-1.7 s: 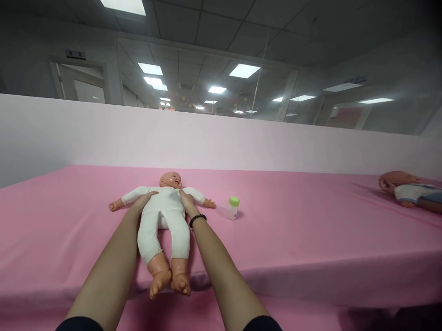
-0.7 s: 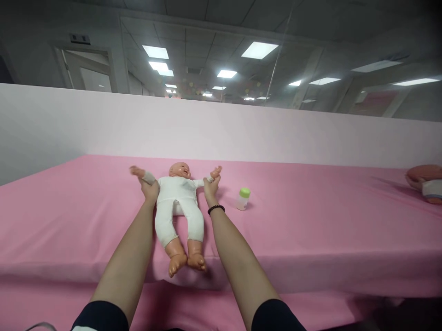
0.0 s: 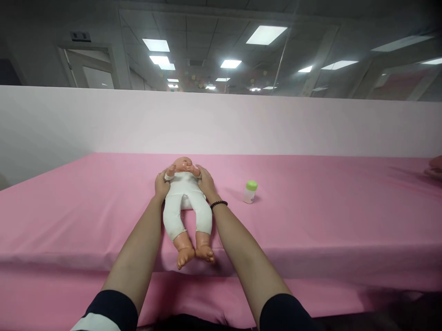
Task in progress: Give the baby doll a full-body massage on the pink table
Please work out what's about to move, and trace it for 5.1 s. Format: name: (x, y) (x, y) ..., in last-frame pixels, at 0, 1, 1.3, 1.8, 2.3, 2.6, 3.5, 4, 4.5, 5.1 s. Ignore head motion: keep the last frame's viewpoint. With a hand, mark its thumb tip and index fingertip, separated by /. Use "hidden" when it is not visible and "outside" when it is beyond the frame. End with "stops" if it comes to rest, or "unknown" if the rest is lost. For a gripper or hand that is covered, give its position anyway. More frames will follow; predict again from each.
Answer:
left hand: (170, 180)/(170, 169) (169, 178)/(167, 168) (172, 175)/(171, 175) (170, 176)/(170, 176) stops
right hand: (199, 178)/(195, 166) (193, 176)/(192, 176) (191, 177)/(190, 177) stops

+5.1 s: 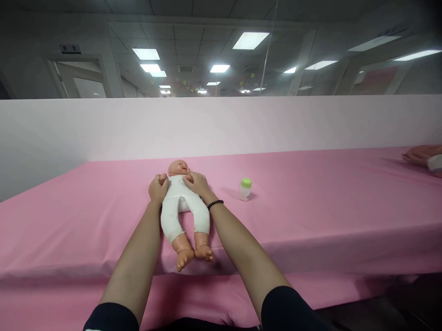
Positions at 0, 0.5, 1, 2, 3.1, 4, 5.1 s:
left hand: (166, 178)/(164, 182) (166, 178)/(164, 182) (161, 180)/(156, 173) (162, 180)/(157, 173) (163, 179)/(161, 175) stops
right hand: (184, 178)/(186, 176) (185, 178)/(185, 175) (194, 174)/(195, 167) (195, 175)/(189, 167) (196, 181)/(190, 169) stops

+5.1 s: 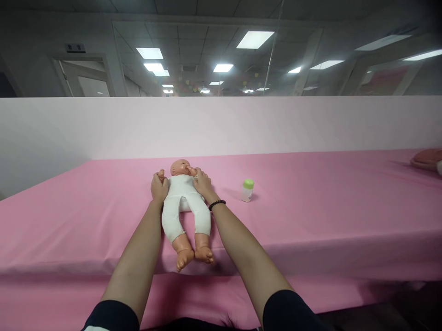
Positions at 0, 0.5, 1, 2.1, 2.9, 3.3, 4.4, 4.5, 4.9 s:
right hand: (197, 180)/(195, 170) (196, 178)/(196, 168) (196, 179)/(194, 171) (202, 180)/(200, 179) (188, 181)/(181, 169) (184, 183)/(172, 175) (186, 178)/(178, 168) stops

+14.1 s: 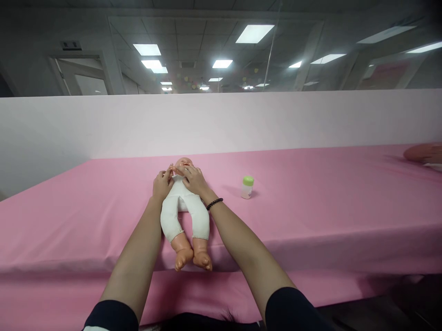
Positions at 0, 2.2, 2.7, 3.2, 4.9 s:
baby doll in white bodysuit: (181, 194) (185, 195) (184, 196) (184, 195) (184, 216)
left hand: (171, 179)/(171, 166) (134, 183)/(133, 182) (142, 184)/(123, 179) (173, 174)/(170, 169) (180, 171)/(178, 171)

